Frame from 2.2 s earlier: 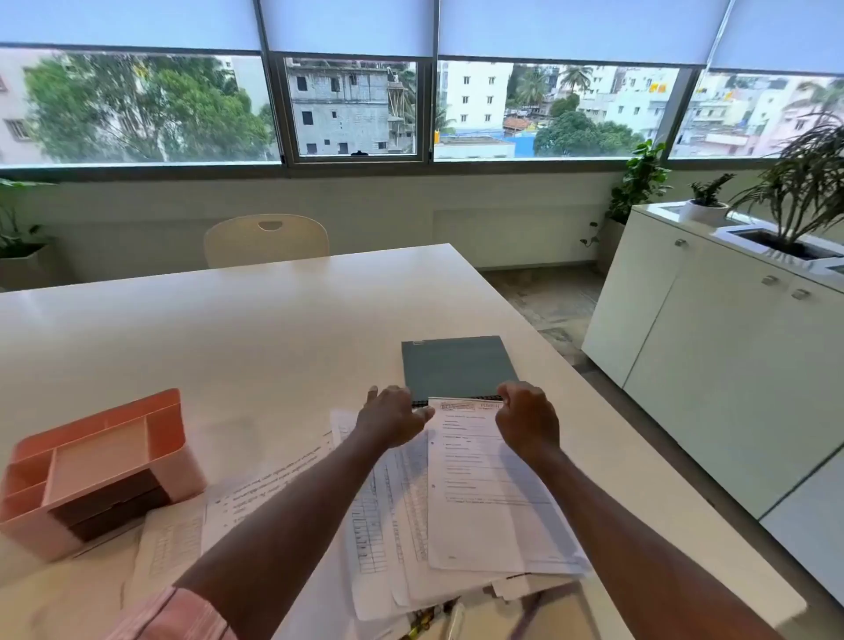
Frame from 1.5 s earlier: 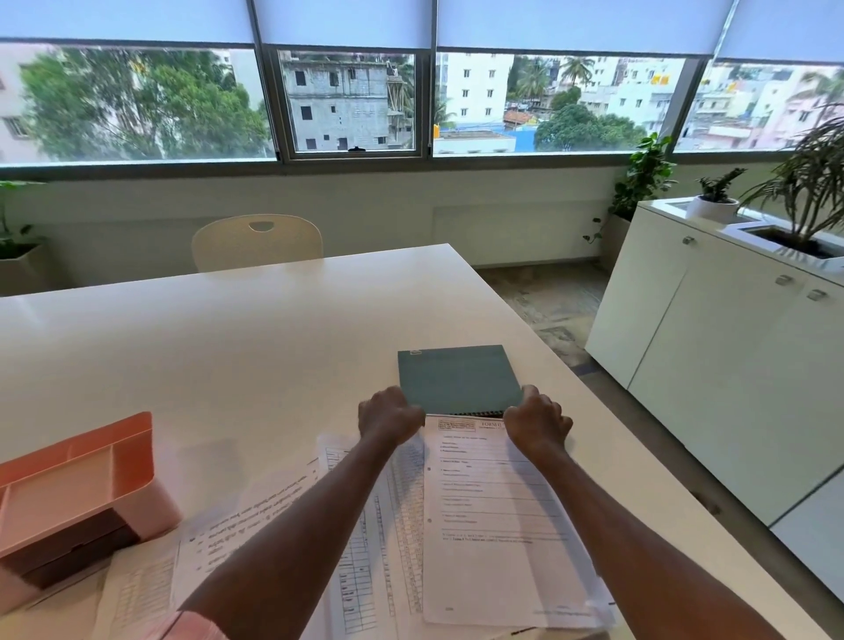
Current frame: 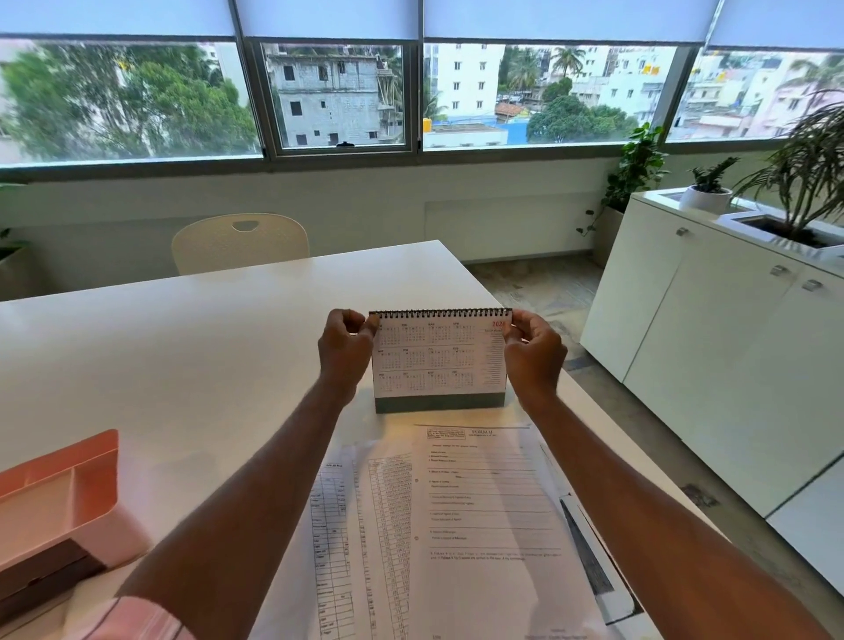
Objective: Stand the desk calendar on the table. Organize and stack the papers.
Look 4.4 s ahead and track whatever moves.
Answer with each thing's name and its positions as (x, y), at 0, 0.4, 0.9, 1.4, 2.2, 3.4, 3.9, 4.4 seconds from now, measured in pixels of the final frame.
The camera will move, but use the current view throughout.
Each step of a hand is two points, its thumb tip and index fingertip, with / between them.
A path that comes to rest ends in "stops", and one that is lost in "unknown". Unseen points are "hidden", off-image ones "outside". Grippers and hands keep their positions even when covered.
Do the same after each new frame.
stack of printed papers: (475, 534) (475, 534) (475, 534) (475, 534) (475, 534) (475, 534) (452, 531) (450, 566)
left hand: (370, 319)/(362, 326) (386, 368)/(378, 371) (394, 365)/(385, 364) (395, 377)/(388, 372) (378, 346)/(379, 360) (301, 585)/(271, 545) outside/(288, 595) outside/(303, 617)
right hand: (510, 322)/(511, 312) (478, 369)/(486, 369) (479, 361)/(481, 365) (482, 357)/(479, 362) (493, 349)/(487, 363) outside/(470, 513) outside/(462, 541) (544, 569)/(520, 555)

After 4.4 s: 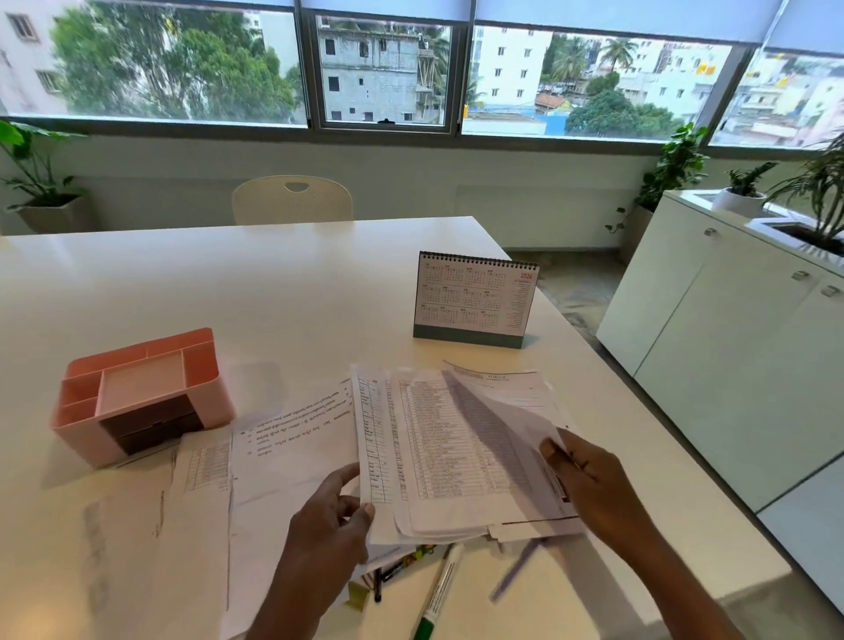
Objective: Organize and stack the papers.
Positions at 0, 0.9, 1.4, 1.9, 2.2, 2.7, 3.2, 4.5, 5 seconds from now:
stack of printed papers: (468, 455) (485, 442) (472, 466) (476, 478) (462, 473) (441, 453) (487, 374) (499, 388) (504, 370)
left hand: (369, 506)/(361, 459) (419, 479)/(404, 438) (389, 462)/(387, 432) (384, 470)/(377, 444) (398, 473)/(390, 446) (411, 481)/(402, 435) (422, 439)/(422, 394) (453, 360)/(439, 333) (447, 379)/(440, 354)
right hand: (546, 445)/(528, 434) (491, 530)/(488, 494) (457, 548)/(446, 510) (552, 491)/(587, 484) (520, 483)/(543, 470) (484, 481)/(494, 459) (527, 419)/(526, 394) (536, 381)/(553, 345) (525, 393)/(545, 363)

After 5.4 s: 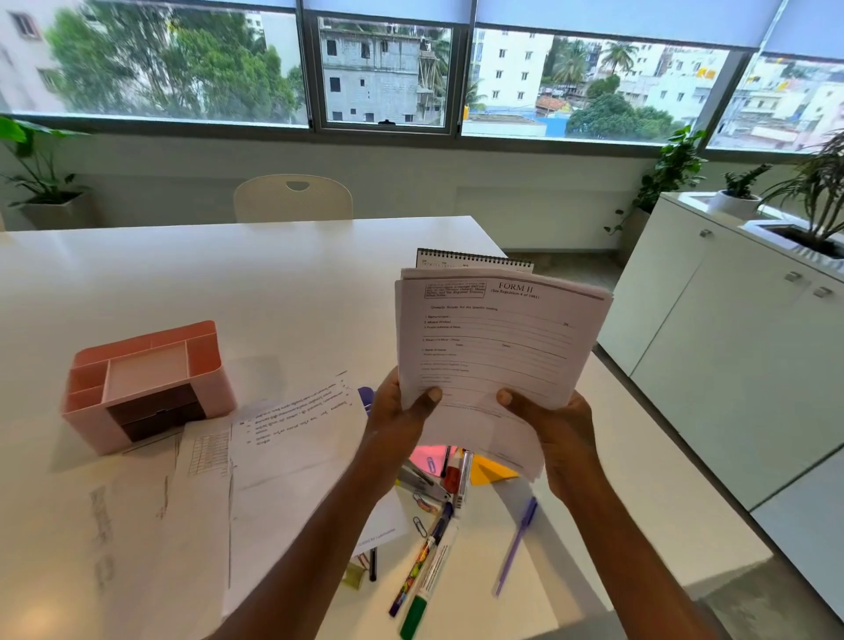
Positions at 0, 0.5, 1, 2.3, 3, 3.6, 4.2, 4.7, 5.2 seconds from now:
stack of printed papers: (488, 363) (482, 345) (372, 400) (296, 482) (283, 487) (288, 509) (239, 442) (120, 444) (75, 496)
left hand: (436, 391)/(431, 366) (430, 395)/(424, 369) (319, 425)/(313, 397) (234, 524)/(187, 499) (217, 524)/(185, 504) (160, 551)/(166, 541) (173, 572)/(130, 514) (60, 549)/outside (67, 544)/(14, 528)
right hand: (497, 400)/(521, 370) (491, 401)/(513, 373) (430, 443)/(430, 431) (342, 530)/(349, 492) (331, 517)/(336, 487) (355, 528)/(358, 488) (328, 502)/(319, 469) (224, 480)/(218, 447) (189, 495)/(189, 460)

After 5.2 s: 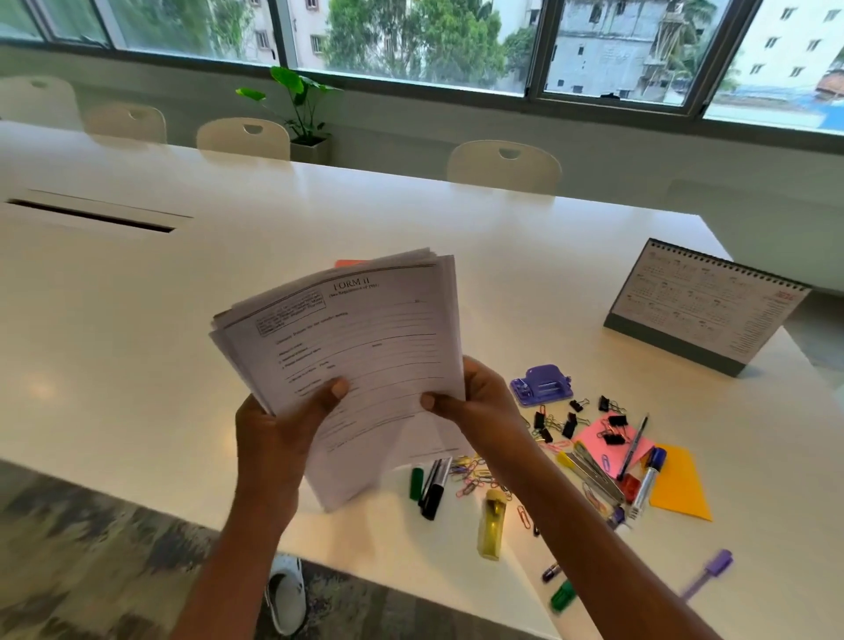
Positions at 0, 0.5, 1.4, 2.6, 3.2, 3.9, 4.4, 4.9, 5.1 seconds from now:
stack of printed papers: (356, 363) (369, 354) (391, 352) (575, 280) (567, 266) (577, 254) (559, 298) (555, 310) (557, 296)
left hand: (351, 395)/(323, 370) (341, 384)/(314, 359) (354, 377)/(333, 351) (532, 274)/(524, 269) (523, 266)/(524, 252) (492, 234)/(484, 221) (501, 284)/(496, 276) (494, 309)/(494, 298) (489, 284)/(492, 271)
right hand: (421, 396)/(424, 368) (417, 396)/(422, 358) (445, 383)/(450, 352) (600, 304)/(611, 284) (589, 312)/(601, 297) (633, 282)/(648, 263) (609, 312)/(624, 299) (600, 343)/(614, 329) (634, 321)/(642, 305)

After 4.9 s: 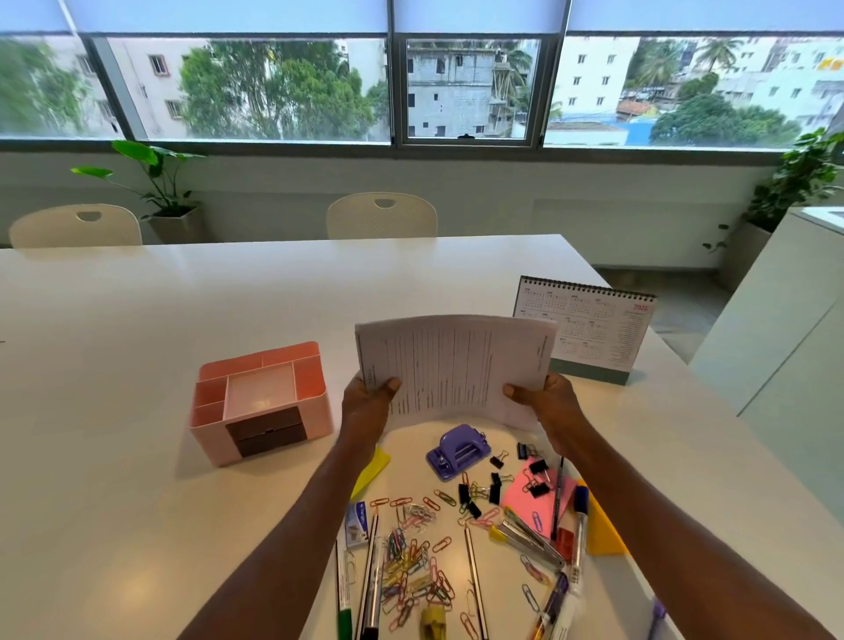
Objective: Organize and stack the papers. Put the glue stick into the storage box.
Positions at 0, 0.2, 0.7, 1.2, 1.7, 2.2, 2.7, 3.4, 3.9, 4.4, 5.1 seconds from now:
stack of printed papers: (454, 368) (451, 355) (438, 315) (413, 331) (418, 322) (438, 341) (444, 367) stops
left hand: (393, 381)/(390, 369) (381, 357)/(380, 343) (354, 299)/(355, 290) (372, 321)/(313, 312) (385, 365)/(346, 338) (399, 376)/(376, 347) (397, 402)/(408, 388) (408, 397)/(384, 379) (413, 395)/(382, 374) (413, 420)/(394, 383) (357, 593)/(352, 543)
right hand: (504, 391)/(513, 372) (528, 364)/(530, 346) (535, 321)/(530, 313) (510, 340)/(508, 337) (497, 365)/(498, 363) (495, 386)/(503, 380) (509, 408)/(498, 401) (498, 413)/(495, 410) (490, 412)/(501, 410) (494, 418)/(514, 384) (454, 608)/(468, 522)

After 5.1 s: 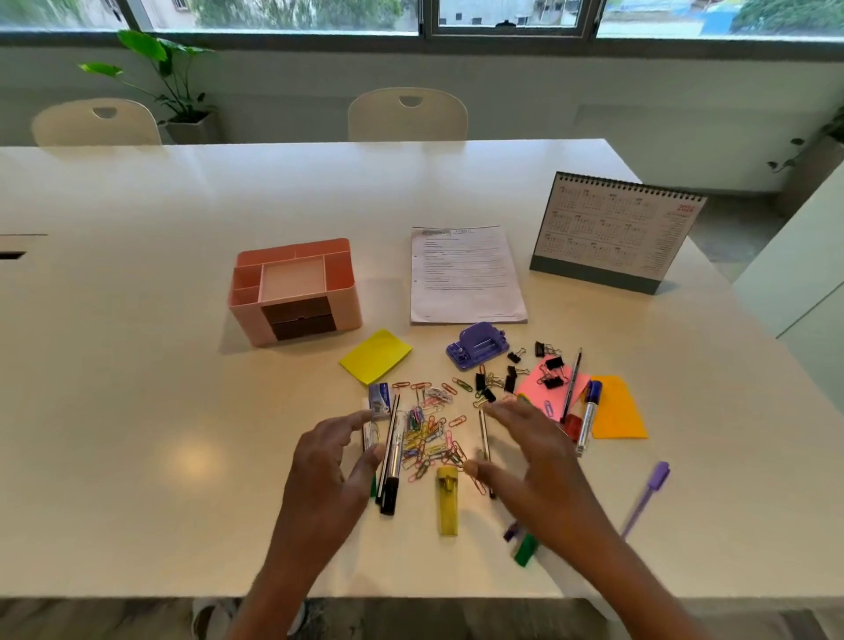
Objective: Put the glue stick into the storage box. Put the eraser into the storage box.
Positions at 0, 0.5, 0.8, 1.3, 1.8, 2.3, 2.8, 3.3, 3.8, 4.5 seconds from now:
yellow glue stick: (447, 500) (441, 472) (418, 454) (306, 336) (278, 290) (274, 280) (265, 275) stops
left hand: (380, 448)/(375, 409) (425, 467)/(425, 436) (414, 458)/(414, 427) (285, 353)/(286, 343) (253, 297)/(256, 276) (255, 285)/(249, 274) (292, 292)/(282, 260) (496, 389)/(499, 348) (546, 428)/(555, 388) (503, 385)/(510, 374)
right hand: (466, 464)/(483, 398) (434, 479)/(442, 430) (420, 474)/(399, 434) (301, 366)/(283, 338) (264, 294)/(261, 284) (271, 280)/(261, 271) (301, 301)/(296, 267) (492, 395)/(487, 364) (573, 437)/(569, 406) (510, 398)/(506, 378)

